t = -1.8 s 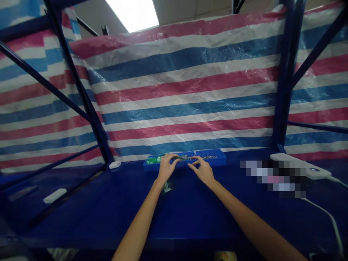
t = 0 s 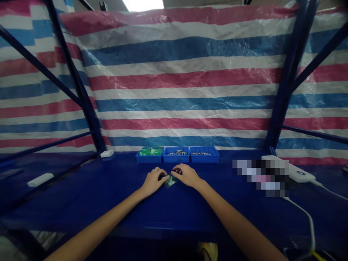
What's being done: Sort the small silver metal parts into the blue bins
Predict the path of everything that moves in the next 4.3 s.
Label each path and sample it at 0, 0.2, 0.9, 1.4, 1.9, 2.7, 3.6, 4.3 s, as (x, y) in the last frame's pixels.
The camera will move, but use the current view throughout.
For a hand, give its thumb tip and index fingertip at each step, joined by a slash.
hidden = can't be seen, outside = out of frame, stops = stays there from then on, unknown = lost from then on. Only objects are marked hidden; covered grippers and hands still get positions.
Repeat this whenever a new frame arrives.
small green circuit board: (170, 181) (177, 176) (175, 162) (174, 162) (173, 161) (145, 152) stops
left hand: (169, 177)/(167, 176) (177, 170)/(178, 171) (174, 161)/(171, 162) (174, 164)/(172, 165) (170, 163)/(171, 167) (142, 151)/(142, 150) (138, 153)/(143, 152) (137, 154)/(142, 151)
right hand: (172, 172)/(172, 171) (173, 172)/(174, 170) (177, 160)/(178, 156) (178, 163)/(177, 162) (182, 163)/(177, 166) (177, 161)/(175, 158) (177, 161)/(175, 159) (176, 161)/(174, 161)

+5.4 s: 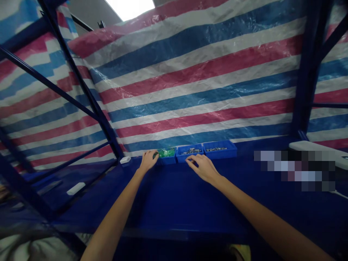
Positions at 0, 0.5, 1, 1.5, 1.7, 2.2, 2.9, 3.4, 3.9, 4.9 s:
blue plastic bin: (220, 150) (220, 150) (220, 150) (220, 150) (220, 150) (220, 150) (220, 149) (225, 155) (225, 160) (223, 163)
bunch of small silver screws: (217, 149) (217, 149) (217, 149) (217, 149) (217, 149) (217, 149) (217, 154) (218, 157) (222, 160) (223, 166)
left hand: (158, 155)/(159, 154) (160, 157)/(159, 157) (188, 164)/(186, 156) unknown
right hand: (188, 161)/(186, 162) (188, 163)/(186, 164) (194, 157)/(191, 157) (193, 158)/(192, 159) (191, 162)/(190, 159) (194, 161)/(192, 157) (211, 150)/(209, 148) (218, 145)/(219, 149) (224, 149)/(229, 150) (222, 151)/(227, 151)

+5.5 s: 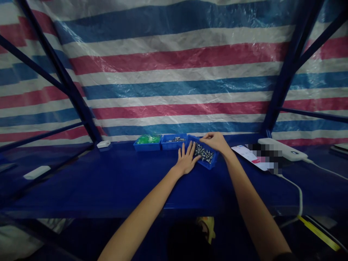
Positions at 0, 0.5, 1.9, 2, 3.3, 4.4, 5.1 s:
blue plastic bin: (202, 151) (202, 152) (192, 150) (191, 145) (213, 137) (210, 139) (208, 140)
bunch of small silver screws: (203, 153) (203, 158) (192, 173) (196, 166) stops
left hand: (200, 156)/(196, 143) (208, 166)/(201, 147) unknown
right hand: (201, 140)/(202, 141) (196, 144)/(199, 137) (185, 150)/(188, 137) (188, 148)/(191, 137) (214, 131)/(220, 127) (215, 141)/(219, 134) (207, 145)/(202, 141)

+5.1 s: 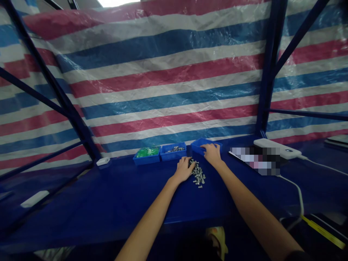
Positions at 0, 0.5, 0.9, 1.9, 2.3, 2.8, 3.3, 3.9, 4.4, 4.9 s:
bunch of small silver screws: (198, 173) (198, 173) (198, 175) (204, 170) (214, 167) (210, 165) (208, 166) (204, 167) (197, 173) (197, 173)
left hand: (195, 162)/(193, 158) (201, 166)/(197, 157) (208, 175)/(202, 159) (207, 181)/(198, 158) (217, 175)/(207, 158) (216, 171)/(202, 155) (202, 158)/(200, 157) (198, 156)/(197, 155) (196, 157)/(197, 154) (182, 155)/(182, 150)
right hand: (206, 152)/(200, 148) (206, 150)/(200, 148) (206, 149)/(201, 147) (192, 157)/(190, 158) (197, 150)/(194, 150) (207, 148)/(208, 149) (209, 160)/(209, 159) (208, 157)/(208, 156) (207, 156)/(206, 156) (201, 150)/(200, 146)

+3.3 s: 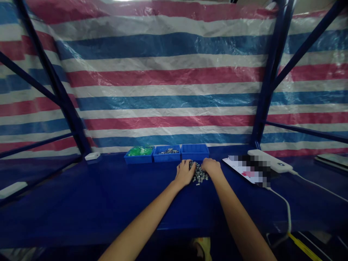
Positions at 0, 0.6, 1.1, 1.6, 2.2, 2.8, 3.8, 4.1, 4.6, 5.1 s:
blue plastic bin: (167, 153) (167, 153) (167, 153) (167, 154) (167, 155) (165, 164) (171, 171) (173, 169) (173, 164) (171, 164)
bunch of silver metal sleeves: (170, 152) (170, 152) (170, 152) (169, 151) (168, 154) (171, 165) (173, 171) (175, 169) (176, 165) (173, 167)
left hand: (195, 163)/(193, 162) (191, 161)/(191, 160) (189, 161)/(190, 158) (175, 158)/(175, 153) (178, 164)/(177, 154) (178, 175)/(176, 174) (165, 164)/(168, 158) (166, 164)/(168, 154) (171, 164)/(168, 153) (175, 166)/(171, 156)
right hand: (202, 166)/(202, 165) (201, 163)/(201, 162) (200, 161)/(199, 161) (195, 155)/(195, 151) (196, 156)/(197, 152) (195, 156)/(197, 149) (180, 163)/(183, 163) (182, 158)/(185, 159) (180, 154)/(183, 155) (177, 158)/(179, 157)

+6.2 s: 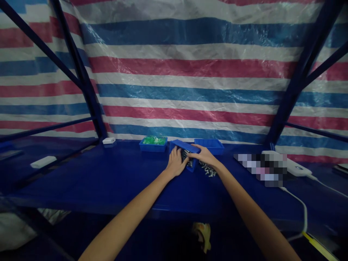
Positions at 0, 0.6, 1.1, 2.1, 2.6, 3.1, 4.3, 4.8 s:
blue bin of green boards: (153, 144) (153, 144) (153, 144) (153, 144) (153, 144) (153, 144) (157, 153) (169, 148)
blue plastic bin: (184, 154) (182, 152) (184, 149) (185, 137) (186, 144) (185, 145) (188, 144) (188, 144)
bunch of silver metal sleeves: (187, 159) (185, 164) (186, 169) stops
left hand: (189, 157)/(182, 149) (190, 159)/(182, 149) (188, 158)/(183, 150) (185, 144)/(188, 143) (186, 147)/(189, 146) (181, 147)/(181, 141) (154, 156)/(151, 155) (174, 157)/(173, 154)
right hand: (189, 154)/(189, 147) (190, 156)/(188, 147) (190, 156)/(189, 144) (208, 140)/(207, 138) (210, 148)/(208, 146) (207, 149)/(205, 145) (181, 148)/(176, 150) (183, 146)/(179, 146)

